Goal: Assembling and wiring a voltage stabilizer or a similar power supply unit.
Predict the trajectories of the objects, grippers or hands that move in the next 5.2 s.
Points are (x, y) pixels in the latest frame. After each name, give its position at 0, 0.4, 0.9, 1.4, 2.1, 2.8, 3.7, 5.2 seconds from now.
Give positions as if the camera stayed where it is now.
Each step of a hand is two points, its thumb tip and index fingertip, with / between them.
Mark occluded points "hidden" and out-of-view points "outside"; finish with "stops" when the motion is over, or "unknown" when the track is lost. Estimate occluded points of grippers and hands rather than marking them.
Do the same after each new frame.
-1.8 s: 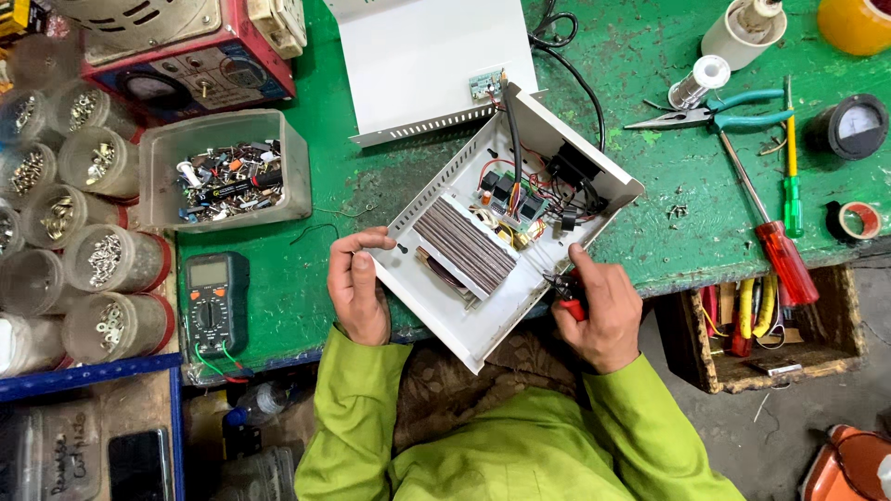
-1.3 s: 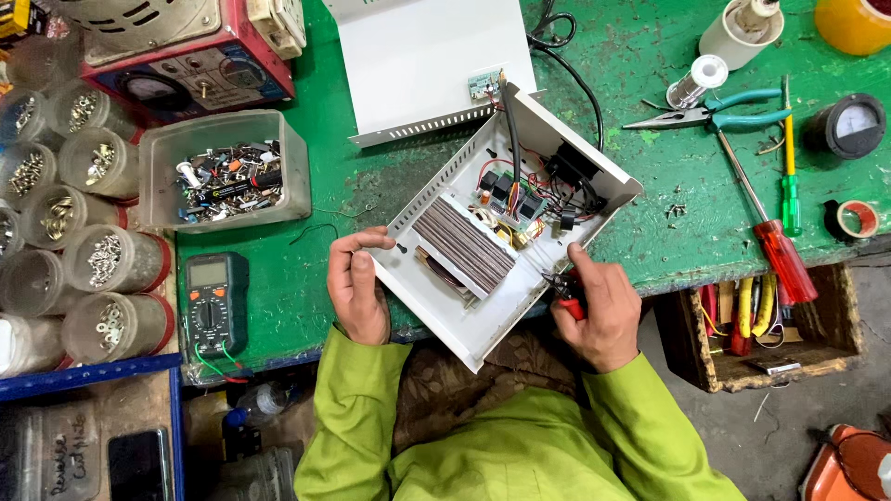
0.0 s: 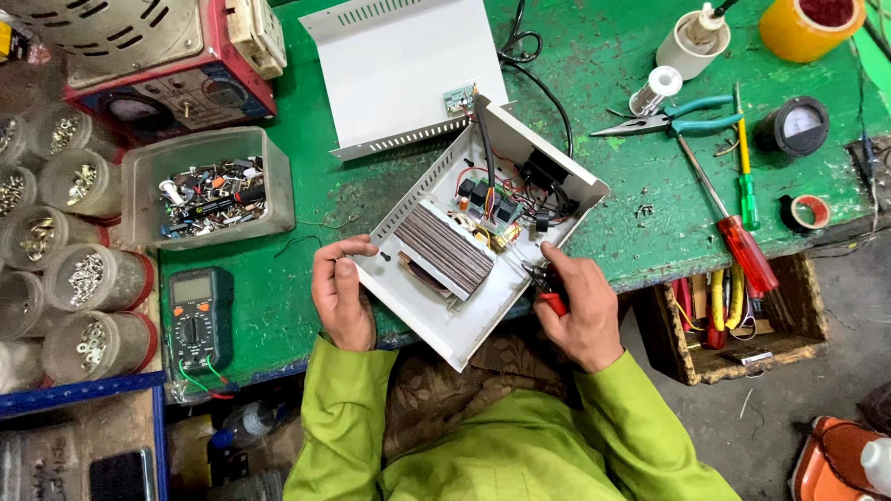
red-handled wire cutters: (548, 289) (623, 282) (719, 335) hidden hidden hidden hidden hidden
right hand: (546, 292)/(546, 245) (604, 285)/(611, 248) (710, 340)/(726, 304) (691, 299)/(728, 279) (678, 263)/(671, 247) (529, 138)/(536, 97) (531, 146)/(526, 120) (532, 146)/(526, 121)

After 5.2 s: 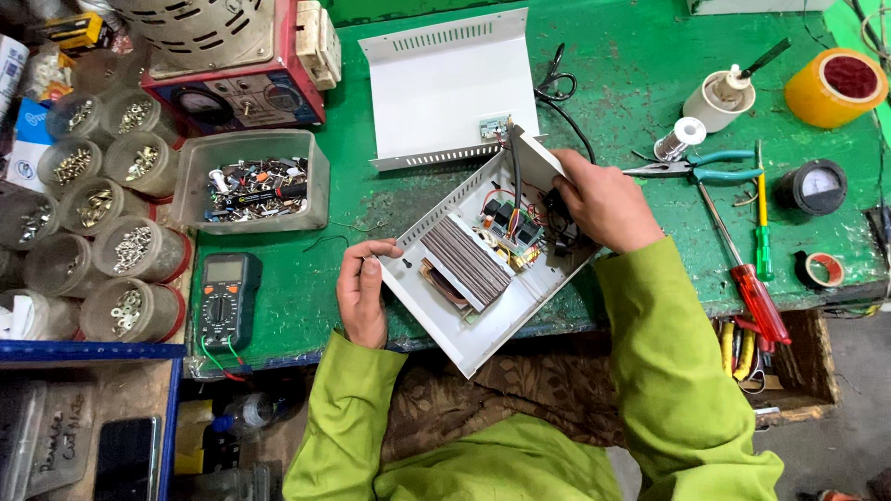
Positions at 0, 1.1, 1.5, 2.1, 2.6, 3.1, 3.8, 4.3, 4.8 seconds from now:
red-handled wire cutters: hidden hidden hidden hidden hidden (727, 373) (711, 331) (632, 294) (644, 290)
open white stabilizer chassis with transformer: (493, 249) (487, 250) (493, 251) (502, 253) (500, 253) (496, 254) (497, 250) (501, 246) (507, 229)
left hand: (370, 258)/(388, 248) (374, 262)/(390, 252) (374, 268)/(381, 255) (376, 265)/(391, 256) (374, 265)/(389, 256) (372, 267)/(387, 256) (372, 262)/(388, 250) (375, 257)/(391, 246) (406, 229)/(409, 207)
right hand: (556, 182)/(552, 159) (562, 186)/(563, 160) (623, 288)/(623, 255) (759, 364)/(761, 322) (715, 361)/(762, 361) (708, 369)/(735, 355) (673, 316)/(701, 295) (611, 285)/(622, 260) (621, 278)/(625, 266)

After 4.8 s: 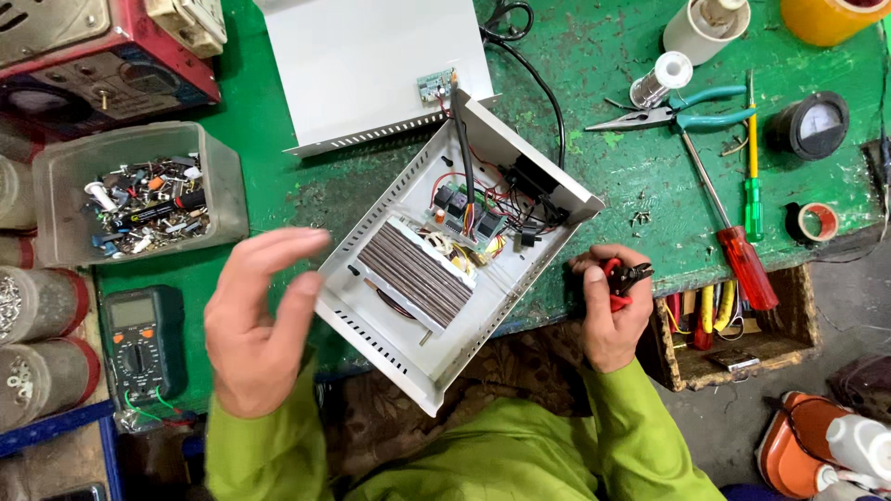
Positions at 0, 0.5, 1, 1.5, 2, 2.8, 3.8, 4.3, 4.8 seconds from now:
left hand: (315, 274)/(316, 242) (505, 185)/(506, 194) (513, 226)/(507, 205) (509, 214)/(519, 210) (499, 192)/(518, 196) (500, 191)/(511, 193) (495, 207)/(491, 211) (501, 195)/(511, 199) (487, 226)/(500, 225)

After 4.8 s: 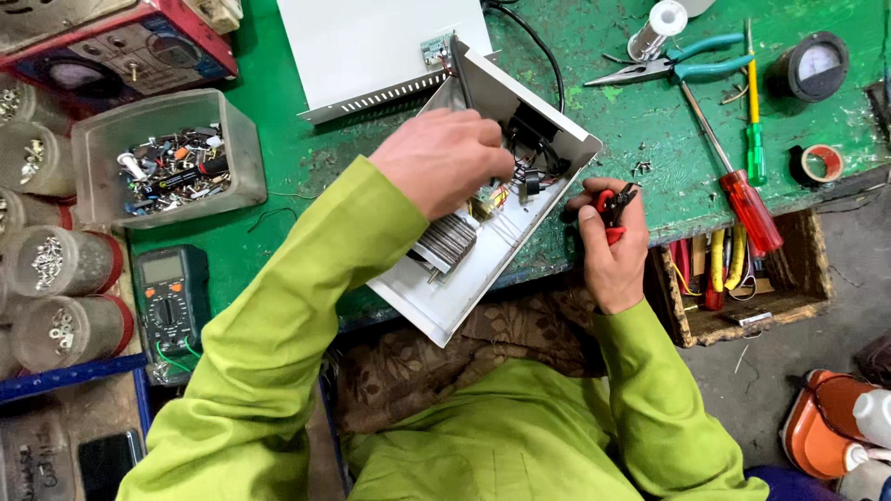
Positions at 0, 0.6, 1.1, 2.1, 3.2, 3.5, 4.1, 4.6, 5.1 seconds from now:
red-handled wire cutters: (613, 210) (603, 216) (600, 219) (604, 219) (595, 224) (554, 295) (530, 340) stops
left hand: (487, 176)/(499, 174) (391, 174)/(434, 168) (360, 206)/(385, 198) (437, 211)/(444, 205) (435, 306)/(420, 298) (457, 341)/(446, 331) (454, 374)/(452, 364) stops
right hand: (586, 207)/(589, 185) (579, 213)/(580, 189) (579, 215)/(579, 192) (582, 214)/(581, 192) (570, 219)/(573, 203) (549, 273)/(530, 253) (516, 319)/(514, 286) (517, 313)/(521, 286) (525, 306)/(525, 288)

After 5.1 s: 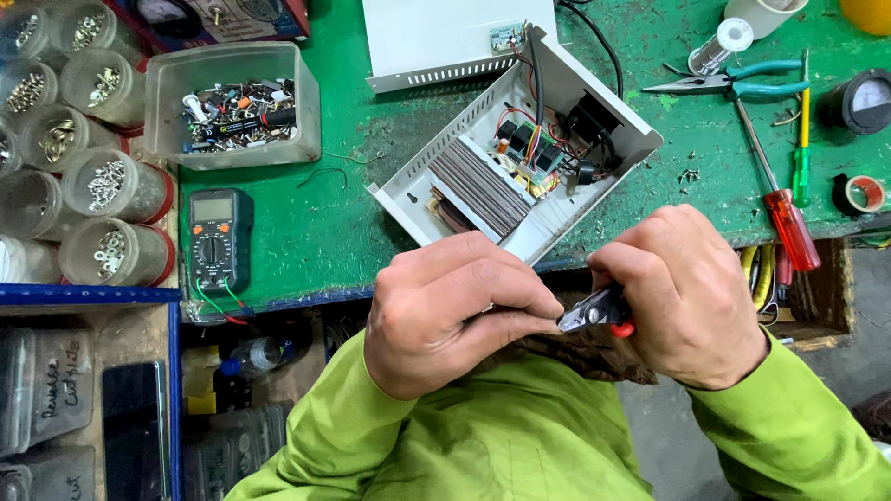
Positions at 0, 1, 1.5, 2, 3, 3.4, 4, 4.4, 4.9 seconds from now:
red-handled wire cutters: (601, 310) (607, 297) (615, 302) (655, 301) (584, 390) (584, 395) (636, 292) (698, 214) (681, 188)
left hand: (552, 313)/(551, 305) (556, 319)/(551, 305) (550, 307)/(546, 293) (482, 275)/(482, 283) (561, 386)/(559, 368) (552, 382)/(552, 368) (491, 263)/(502, 258) (489, 175)/(508, 169) (501, 184)/(518, 183)
right hand: (598, 276)/(601, 258) (615, 277)/(582, 230) (607, 290)/(595, 231) (630, 303)/(667, 258) (568, 390)/(541, 363) (567, 417)/(528, 364) (640, 316)/(629, 242) (687, 220)/(688, 183) (649, 194)/(665, 162)

